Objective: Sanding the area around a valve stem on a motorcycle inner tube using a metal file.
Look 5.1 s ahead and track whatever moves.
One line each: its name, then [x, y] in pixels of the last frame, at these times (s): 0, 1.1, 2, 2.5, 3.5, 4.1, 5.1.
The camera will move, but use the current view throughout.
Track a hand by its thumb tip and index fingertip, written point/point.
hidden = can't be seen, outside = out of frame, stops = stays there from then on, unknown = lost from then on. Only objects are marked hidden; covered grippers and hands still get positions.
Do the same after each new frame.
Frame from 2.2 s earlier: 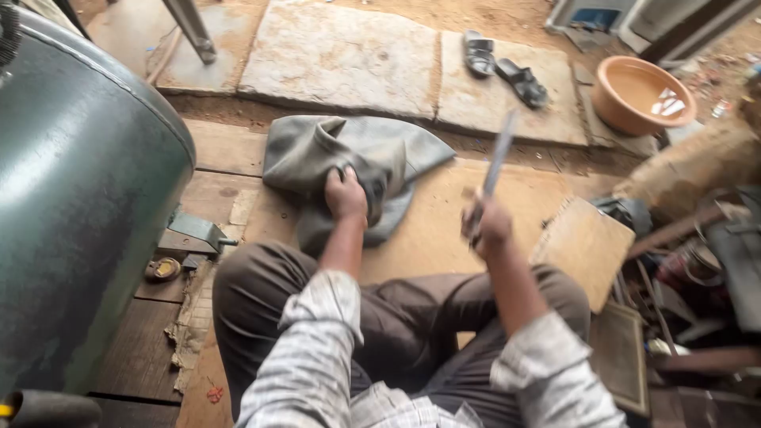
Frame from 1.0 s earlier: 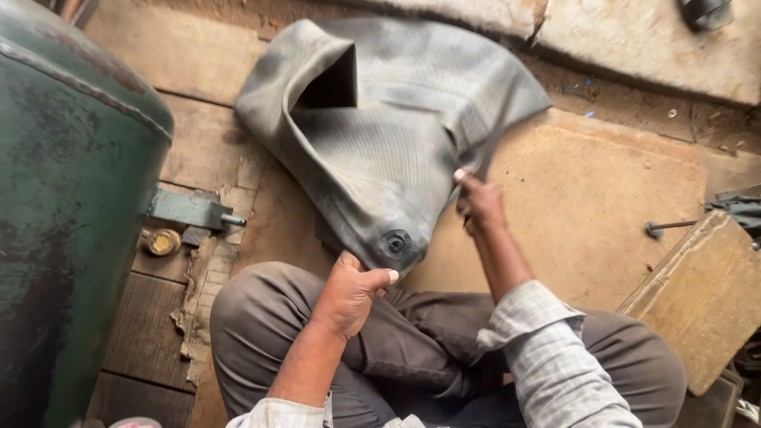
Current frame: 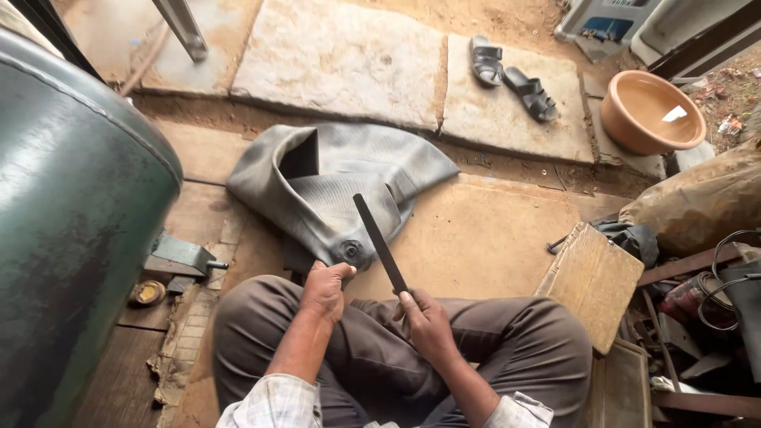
grey rubber inner tube: [339, 184] [324, 176] [318, 178] [317, 181] [312, 175] [310, 176] [316, 183]
long metal file: [383, 250] [379, 296] [345, 218] [342, 228] [372, 298] [373, 294] [360, 245]
left hand: [354, 269]/[345, 260] [345, 272]/[344, 262] [340, 277]/[342, 272] stops
right hand: [402, 300]/[393, 302] [400, 323]/[397, 301] [360, 263]/[362, 246] [359, 269]/[362, 251] [386, 330]/[386, 310] [387, 327]/[387, 307] [378, 282]/[378, 262]

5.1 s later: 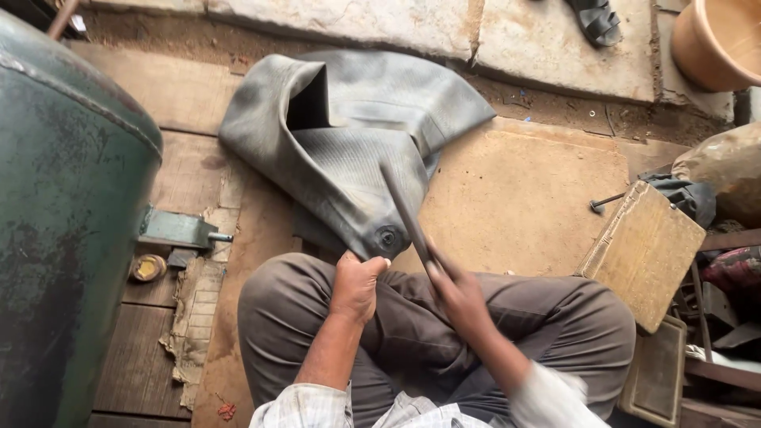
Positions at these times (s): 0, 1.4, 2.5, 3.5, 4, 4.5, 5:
grey rubber inner tube: [354, 143] [342, 134] [337, 142] [342, 145] [344, 143] [342, 136] [349, 127]
long metal file: [408, 221] [424, 285] [414, 252] [376, 193] [387, 227] [411, 279] [419, 269]
left hand: [386, 260]/[385, 242] [378, 254]/[382, 240] [375, 257]/[381, 243] [377, 256]/[380, 246] [379, 257]/[380, 254] [380, 254]/[382, 248] [379, 246]/[382, 227]
right hand: [432, 268]/[429, 241] [448, 328]/[444, 299] [446, 295]/[438, 268] [395, 250]/[394, 224] [408, 278]/[406, 253] [433, 324]/[432, 295] [446, 329]/[443, 303]

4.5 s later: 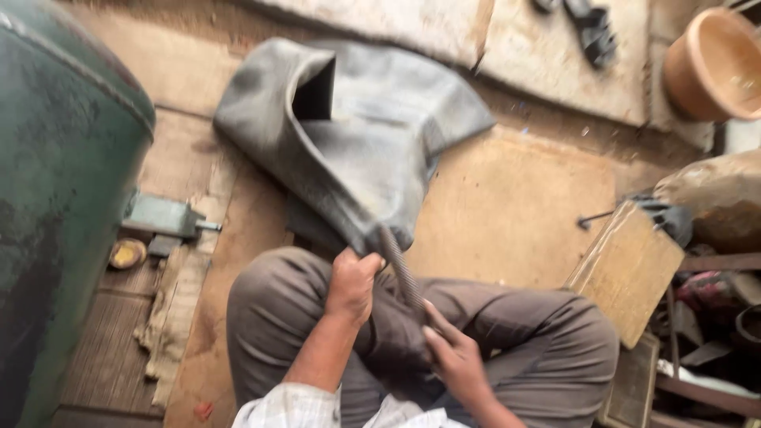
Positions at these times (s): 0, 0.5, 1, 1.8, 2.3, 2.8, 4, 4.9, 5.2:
grey rubber inner tube: [352, 134] [361, 127] [364, 134] [358, 130] [355, 121] [368, 129] [365, 123] [354, 125] [361, 129]
long metal file: [407, 285] [414, 276] [404, 221] [406, 284] [404, 250] [398, 195] [388, 172] [412, 273] [391, 177]
left hand: [379, 257]/[382, 251] [380, 249]/[385, 230] [380, 252]/[384, 238] [377, 250]/[376, 241] [376, 246]/[378, 233] [381, 244]/[386, 231] [383, 242]/[389, 230] [378, 246]/[382, 227] [382, 247]/[386, 237]
right hand: [426, 332]/[426, 303] [437, 338]/[434, 312] [427, 270]/[426, 243] [434, 331]/[429, 302] [433, 298]/[425, 271] [413, 249]/[416, 222] [404, 231]/[404, 201] [437, 322]/[435, 290] [406, 239]/[407, 214]

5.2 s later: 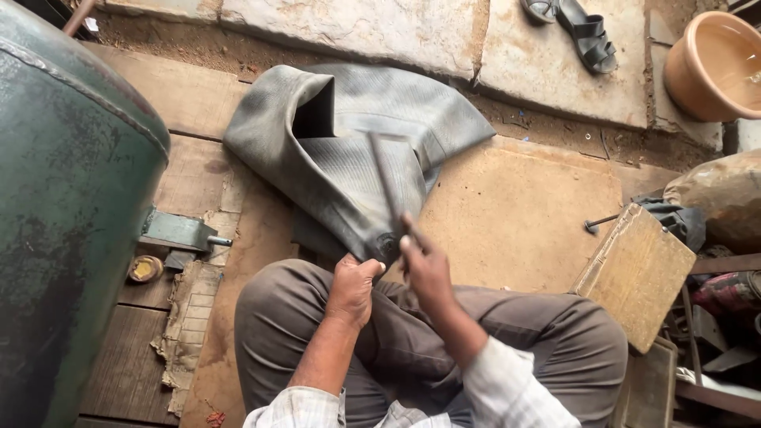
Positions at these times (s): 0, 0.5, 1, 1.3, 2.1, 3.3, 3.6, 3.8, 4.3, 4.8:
grey rubber inner tube: [356, 152] [356, 153] [354, 146] [354, 153] [358, 148] [356, 137] [363, 139] [368, 164] [367, 136] [358, 131]
long metal file: [389, 196] [390, 235] [415, 287] [386, 202] [410, 265] [409, 251] [408, 249] [406, 247] [403, 243] [399, 239]
left hand: [384, 265]/[388, 255] [381, 266]/[385, 253] [379, 264]/[385, 251] [381, 262]/[387, 248] [379, 261]/[382, 244] [380, 250]/[385, 236] [384, 250]/[391, 231] [385, 237]/[391, 219] [387, 242]/[394, 228] [385, 243]/[391, 231]
right hand: [407, 256]/[408, 231] [411, 281]/[407, 256] [433, 334]/[430, 305] [414, 255]/[412, 227] [436, 308]/[430, 284] [429, 283]/[425, 264] unknown

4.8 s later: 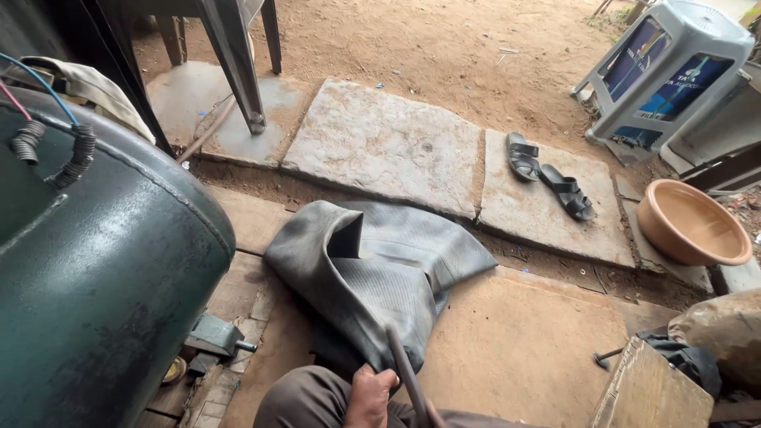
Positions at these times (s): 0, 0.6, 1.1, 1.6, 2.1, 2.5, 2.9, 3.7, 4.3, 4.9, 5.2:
long metal file: [408, 376] [414, 396] [432, 388] [421, 347] [399, 316] [420, 408] [424, 379] [424, 416] [425, 422] [428, 412] [393, 323]
left hand: [395, 378]/[401, 366] [398, 382]/[402, 372] [396, 373]/[400, 358] [393, 380]/[398, 365] [392, 379]/[397, 368] [393, 381]/[395, 369] [394, 382]/[394, 372] [392, 381]/[396, 368] [394, 386]/[396, 373] [393, 389]/[395, 374] [391, 386]/[389, 379]
right hand: [419, 369]/[419, 345] [435, 395]/[436, 370] outside/[452, 409] [443, 390]/[440, 366] [416, 371]/[415, 347] outside [446, 422]/[441, 395] outside outside outside [418, 380]/[414, 355]

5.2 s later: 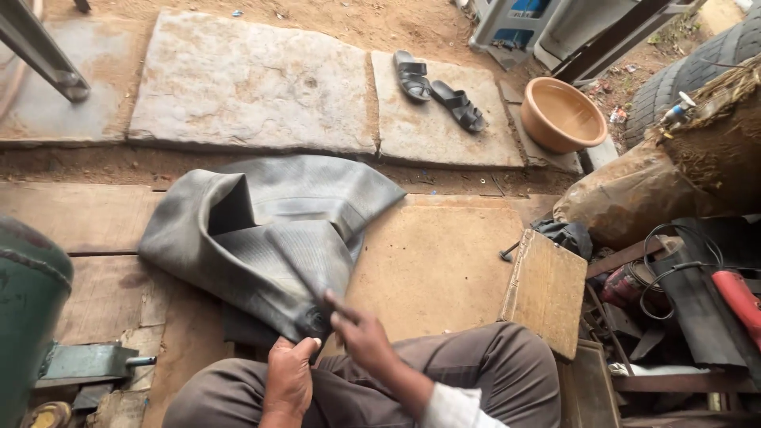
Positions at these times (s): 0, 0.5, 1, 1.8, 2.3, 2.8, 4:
long metal file: [303, 277] [324, 329] [342, 356] [307, 297] [345, 349] [353, 333] [339, 310]
right hand: [341, 326]/[334, 302] [360, 369]/[349, 341] [376, 391]/[365, 366] [345, 347]/[339, 319] [374, 384]/[366, 357] [383, 364]/[377, 342] [366, 337]/[361, 314]

